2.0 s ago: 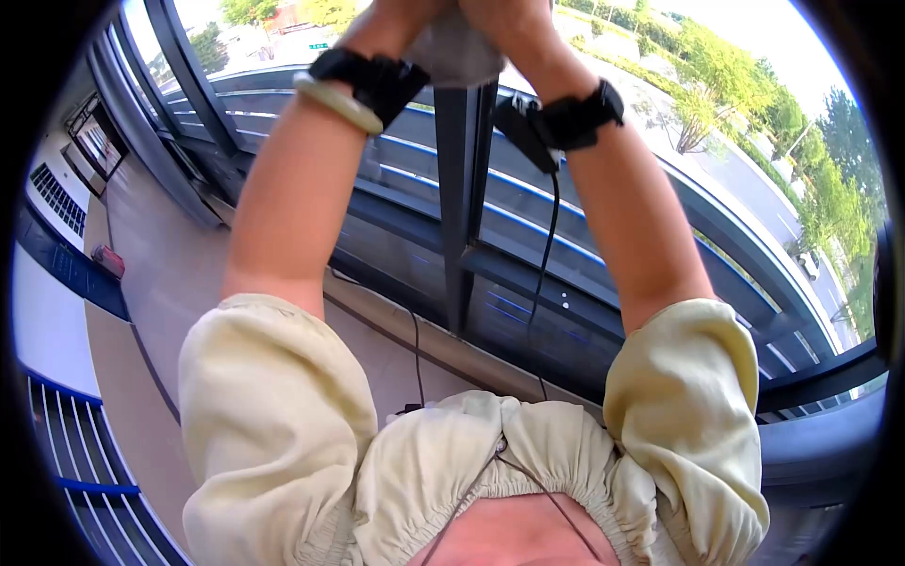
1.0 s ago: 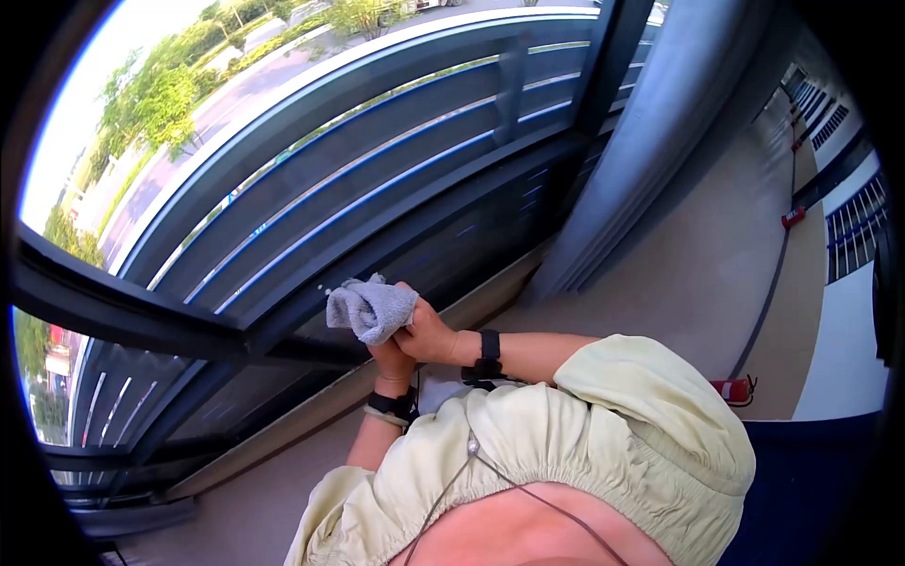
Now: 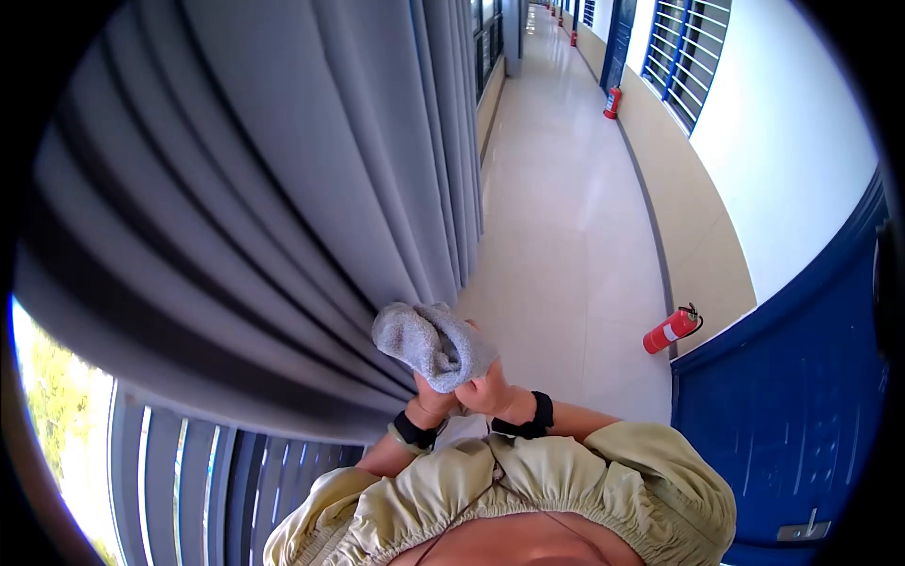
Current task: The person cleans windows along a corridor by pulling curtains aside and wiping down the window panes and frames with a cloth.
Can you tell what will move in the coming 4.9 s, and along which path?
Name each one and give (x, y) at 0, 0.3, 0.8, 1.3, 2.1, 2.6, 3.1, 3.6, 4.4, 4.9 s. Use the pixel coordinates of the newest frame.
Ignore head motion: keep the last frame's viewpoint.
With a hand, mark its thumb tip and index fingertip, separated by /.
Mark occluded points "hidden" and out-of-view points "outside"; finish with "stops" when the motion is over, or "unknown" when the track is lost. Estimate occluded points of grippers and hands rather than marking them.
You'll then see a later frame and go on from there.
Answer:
gray cleaning cloth: (433, 344) (467, 216) (526, 122) (540, 84) (502, 46) (461, 9) outside (395, 35) (441, 14) (442, 34)
left hand: (467, 365)/(444, 335) (492, 240)/(474, 211) (550, 143)/(537, 125) (556, 97)/(549, 89) (509, 52)/(500, 43) (466, 15)/(459, 5) outside (386, 47)/(380, 32) (443, 16)/(437, 7) (448, 36)/(444, 29)
right hand: (449, 364)/(442, 332) (483, 231)/(477, 198) (535, 127)/(536, 106) (545, 86)/(547, 73) (511, 50)/(507, 45) (473, 16)/(471, 7) (437, 0)/outside (411, 35)/(406, 26) (443, 17)/(442, 8) (446, 43)/(441, 39)

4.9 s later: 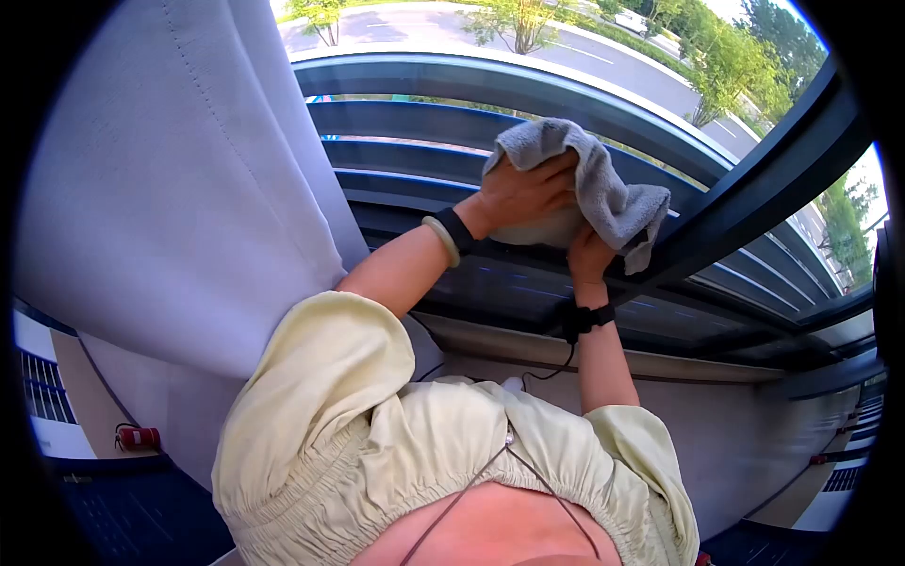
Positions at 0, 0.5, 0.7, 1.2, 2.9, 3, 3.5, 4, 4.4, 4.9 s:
gray cleaning cloth: (587, 181) (316, 148) (311, 171) (318, 180) hidden hidden (287, 306) hidden hidden hidden
left hand: (563, 194)/(576, 170) (292, 157)/(272, 134) (314, 176)/(295, 153) (333, 189)/(321, 155) unknown
right hand: (582, 212)/(601, 193) (324, 165)/(317, 133) (309, 181)/(316, 147) (335, 192)/(330, 163) unknown

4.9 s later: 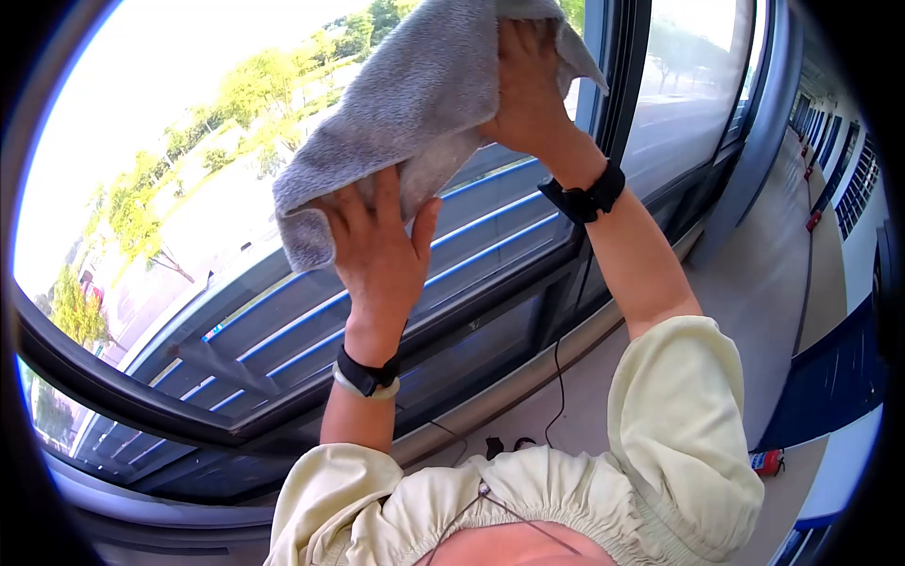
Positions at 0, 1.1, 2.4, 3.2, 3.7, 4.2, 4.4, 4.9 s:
gray cleaning cloth: (417, 106) (224, 379) (289, 366) (397, 362) (555, 273) (466, 327) (370, 381) (306, 425)
left hand: (439, 204)/(387, 153) (223, 375)/(163, 403) (266, 383)/(224, 368) (386, 393)/(346, 377) (530, 308)/(533, 280) (438, 350)/(445, 331) (331, 403)/(333, 390) (291, 440)/(267, 426)
right hand: (445, 105)/(450, 37) (253, 387)/(227, 384) (324, 372)/(307, 351) (423, 362)/(403, 359) (568, 272)/(559, 257) (474, 325)/(470, 305) (398, 373)/(382, 362) (337, 426)/(321, 423)

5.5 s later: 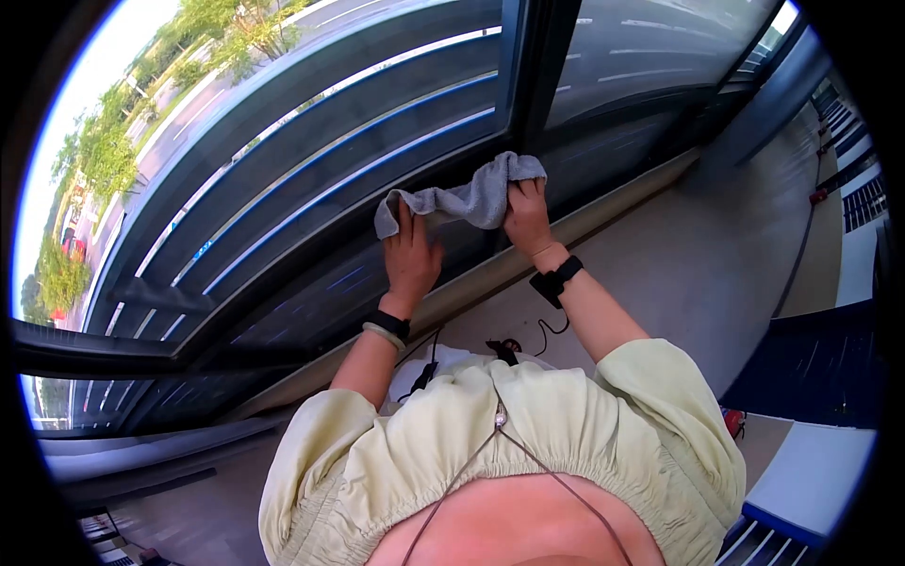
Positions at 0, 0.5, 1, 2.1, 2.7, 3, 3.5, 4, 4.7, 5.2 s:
gray cleaning cloth: (464, 198) (604, 101) (570, 27) (721, 40) (667, 72) (617, 101) (677, 95) (731, 118) (754, 94) (746, 47)
left hand: (436, 240)/(418, 204) (575, 127)/(552, 85) (556, 110)/(547, 89) (700, 53)/(703, 38) (637, 85)/(647, 73) (600, 118)/(598, 106) (658, 112)/(661, 100) (736, 126)/(735, 124) (753, 96)/(754, 86) (744, 75)/(747, 67)
right hand: (501, 196)/(498, 178) (624, 117)/(643, 90) (566, 58)/(557, 34) (716, 32)/(725, 22) (665, 74)/(670, 58) (627, 118)/(624, 105) (679, 106)/(679, 94) (725, 122)/(721, 120) (758, 94)/(757, 91) (746, 38)/(751, 34)

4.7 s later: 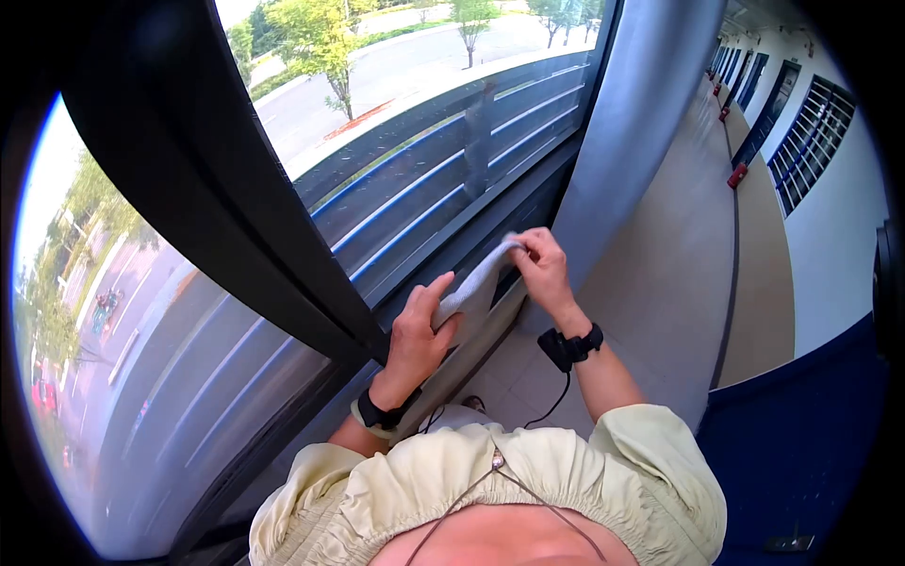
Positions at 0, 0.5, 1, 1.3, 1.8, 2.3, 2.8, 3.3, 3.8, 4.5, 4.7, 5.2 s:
gray cleaning cloth: (478, 280) (384, 176) (555, 29) (552, 53) (421, 30) (456, 86) (584, 55) (564, 96) (432, 118) (528, 129) (564, 105) (543, 152)
left hand: (455, 312)/(451, 281) (421, 260)/(415, 235) (565, 94)/(547, 58) (565, 94)/(559, 59) (411, 62)/(362, 22) (484, 142)/(441, 133) (577, 76)/(584, 56) (551, 127)/(556, 106) (441, 203)/(418, 180) (526, 177)/(521, 148) (558, 141)/(561, 116) (539, 173)/(540, 153)
right hand: (512, 249)/(509, 239) (352, 161)/(313, 166) (535, 30)/(537, 2) (567, 42)/(576, 22) (416, 17)/outside (473, 129)/(457, 90) (588, 48)/(604, 26) (566, 94)/(583, 68) (450, 146)/(441, 107) (533, 137)/(536, 110) (565, 109)/(582, 83) (544, 152)/(558, 136)

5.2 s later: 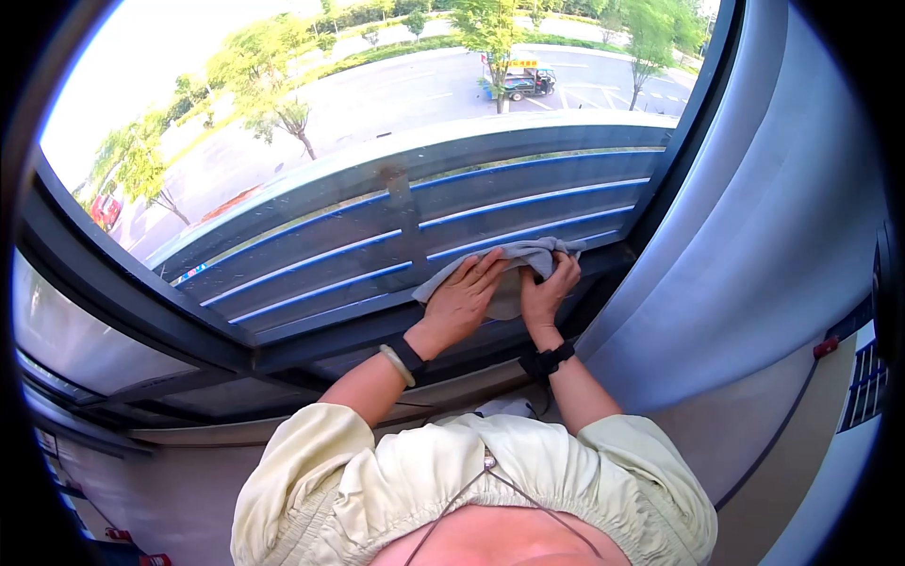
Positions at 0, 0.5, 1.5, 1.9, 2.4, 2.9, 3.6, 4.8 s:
gray cleaning cloth: (512, 266) (274, 311) (544, 271) (589, 249) (560, 370) (613, 459) (737, 415) (816, 362)
left hand: (481, 296)/(499, 269) (266, 335)/(260, 315) (530, 326)/(539, 286) (577, 299)/(593, 267) (548, 363)/(555, 363) (610, 450)/(613, 449) (737, 414)/(739, 410) (810, 205)/(808, 201)
right hand: (524, 264)/(555, 250) (295, 331)/(278, 312) (559, 277)/(566, 261) (601, 254)/(612, 242) (555, 395)/(559, 385) (622, 461)/(625, 456) (739, 423)/(738, 418) (819, 369)/(818, 369)

